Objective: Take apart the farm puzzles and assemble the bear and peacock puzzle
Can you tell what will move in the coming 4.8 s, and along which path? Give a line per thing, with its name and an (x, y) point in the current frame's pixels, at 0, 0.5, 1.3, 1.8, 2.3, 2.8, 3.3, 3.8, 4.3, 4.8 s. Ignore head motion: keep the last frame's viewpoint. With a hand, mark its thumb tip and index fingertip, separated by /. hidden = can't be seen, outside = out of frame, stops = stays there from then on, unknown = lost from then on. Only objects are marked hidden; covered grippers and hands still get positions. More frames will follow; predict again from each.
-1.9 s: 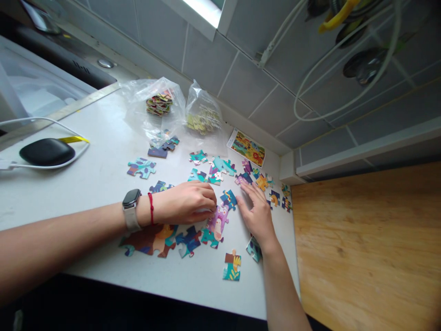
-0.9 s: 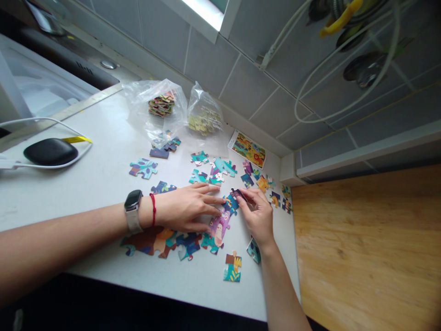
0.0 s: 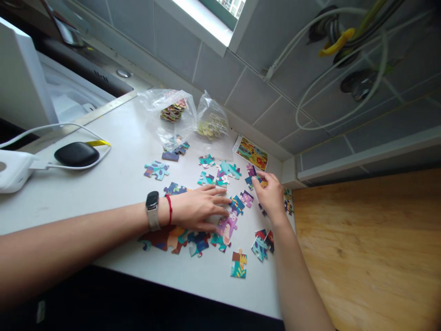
purple puzzle piece with peacock eyespots: (247, 199) (247, 199) (247, 199) (247, 199) (246, 196) (252, 196) (257, 196) (252, 197) (241, 210) (233, 217)
purple puzzle piece with navy edge: (252, 170) (249, 168) (238, 229) (233, 233) (234, 236) stops
left hand: (218, 231)/(228, 218) (226, 214)/(228, 212) (220, 234)/(229, 228) (220, 233)/(233, 227) (221, 240)/(231, 233) (224, 220)/(230, 219) (222, 203)/(227, 204) (221, 206)/(227, 207) (220, 225)/(229, 222) (218, 226)/(226, 221)
right hand: (252, 178)/(254, 172) (243, 169)/(250, 167) (237, 223)/(243, 226) (235, 228)/(242, 224) (245, 203)/(244, 197) (238, 203)/(238, 191) (260, 196)/(255, 188) (253, 200)/(254, 189) (251, 207)/(245, 203) (243, 213)/(242, 214)

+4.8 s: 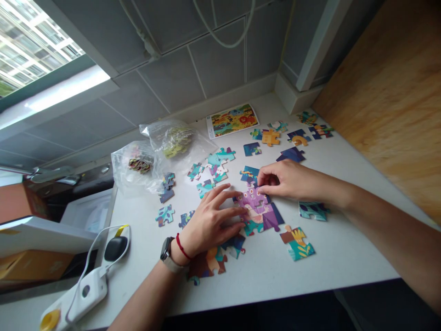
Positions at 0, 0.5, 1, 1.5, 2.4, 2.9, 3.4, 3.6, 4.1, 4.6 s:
teal-blue puzzle piece with orange marks: (249, 175) (249, 175) (249, 175) (249, 176) (254, 172) (254, 172) (241, 183) (239, 183) stops
left hand: (242, 223)/(248, 212) (253, 237)/(259, 212) (255, 236)/(261, 211) (258, 239)/(262, 210) (244, 220)/(250, 205) (226, 201)/(234, 197) (226, 200)/(233, 195) (233, 207)/(241, 199) (233, 208)/(239, 197) (217, 193)/(220, 188)
right hand: (260, 189)/(261, 190) (259, 191)/(262, 187) (259, 192)/(261, 190) (256, 178)/(254, 172) (253, 179)/(253, 165) (255, 173)/(255, 167) (242, 183)/(236, 178) (240, 183)/(231, 179) (238, 186)/(229, 181) (254, 160)/(250, 160)

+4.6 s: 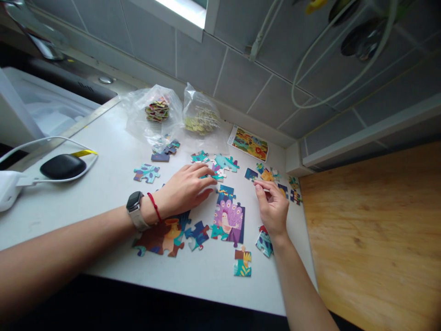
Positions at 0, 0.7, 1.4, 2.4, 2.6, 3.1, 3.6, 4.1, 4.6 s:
orange puzzle piece: (267, 176) (267, 176) (267, 176) (267, 176) (267, 176) (267, 174) (286, 178) (283, 183) (280, 189)
teal and purple puzzle piece: hidden hidden hidden hidden hidden hidden (273, 186) (269, 185) (255, 184)
left hand: (212, 189)/(216, 186) (184, 134)/(175, 154) (179, 124)/(185, 155) (210, 183)/(199, 188) (210, 184)/(198, 187) (211, 184)/(200, 188) (212, 184)/(199, 189) (212, 182)/(198, 188) (211, 180)/(198, 187)
right hand: (258, 186)/(254, 183) (279, 181)/(277, 179) (274, 180)/(273, 183) (308, 185)/(300, 179) (278, 186)/(278, 180) (270, 183)/(267, 178) (291, 179)/(287, 172) (265, 190)/(268, 181) (254, 192)/(255, 179)

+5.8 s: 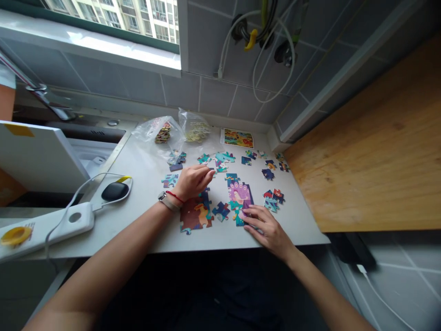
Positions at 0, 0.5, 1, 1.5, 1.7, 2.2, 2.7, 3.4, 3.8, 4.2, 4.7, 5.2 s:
dark blue puzzle piece with fern pattern: (221, 211) (221, 211) (221, 211) (221, 211) (221, 211) (221, 211) (221, 211) (215, 203) (209, 204) stops
left hand: (212, 172)/(205, 184) (221, 182)/(214, 189) (226, 190)/(221, 193) (222, 183)/(219, 188) (220, 181)/(217, 186) (218, 179)/(214, 185) (218, 178)/(215, 184) (209, 166)/(212, 177) stops
right hand: (247, 226)/(239, 217) (263, 225)/(258, 216) (252, 219)/(249, 218) (248, 222)/(245, 224) (247, 222)/(244, 223) (226, 223)/(227, 208) (223, 219)/(225, 205) (221, 208)/(214, 200) (218, 210)/(213, 207) (218, 209)/(212, 208) (218, 209)/(212, 209) (235, 211)/(230, 210)

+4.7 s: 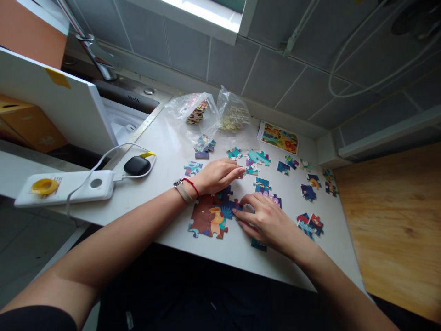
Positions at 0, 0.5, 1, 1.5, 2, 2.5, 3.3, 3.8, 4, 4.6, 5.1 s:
teal and purple puzzle piece: (258, 244) (258, 239) (258, 240) (256, 240) (255, 241) (237, 236) (237, 242) (236, 241) (238, 241) (238, 241) (241, 244)
teal and brown puzzle piece with yellow leaves: (298, 250) (298, 250) (298, 250) (298, 250) (298, 250) (298, 250) (298, 250) (298, 250) (298, 250) (298, 249) (276, 252)
left hand: (245, 169)/(241, 181) (246, 169)/(242, 181) (217, 134)/(232, 153) (207, 128)/(229, 150) (209, 131)/(230, 152) (211, 132)/(231, 154) (219, 139)/(232, 158) (221, 140)/(232, 159) (222, 140)/(232, 159) (253, 185)/(247, 187) (231, 250)/(245, 239)
right hand: (240, 219)/(233, 215) (262, 229)/(254, 225) (262, 252)/(259, 235) (262, 250)/(259, 238) (262, 251)/(259, 242) (242, 247)/(234, 236) (242, 253)/(234, 245) (242, 253)/(235, 243) (253, 254)/(248, 239) (300, 262)/(305, 249) (282, 268)/(282, 253)

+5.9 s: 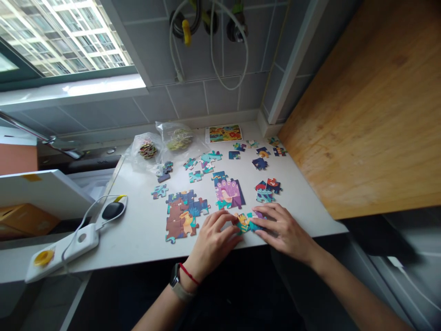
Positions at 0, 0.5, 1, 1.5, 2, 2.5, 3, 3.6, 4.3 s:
teal and purple puzzle piece: (256, 221) (254, 220) (245, 221) hidden hidden hidden hidden hidden (209, 231)
teal and brown puzzle piece with yellow leaves: (243, 222) (243, 221) (235, 226) (203, 230) (199, 237) (190, 239) (191, 236) stops
left hand: (240, 235)/(241, 230) (236, 233)/(240, 234) (191, 239)/(196, 239) (180, 241)/(184, 237) (174, 239)/(179, 233) (177, 230)/(180, 226) (184, 237)/(186, 229) (188, 242)/(185, 235) (193, 247)/(191, 229)
right hand: (257, 228)/(250, 221) (255, 228)/(249, 221) (241, 232)/(233, 223) (208, 235)/(204, 230) (206, 242)/(201, 238) (197, 245)/(192, 241) (198, 242)/(192, 238) (199, 243)/(193, 236) (219, 237)/(210, 234)

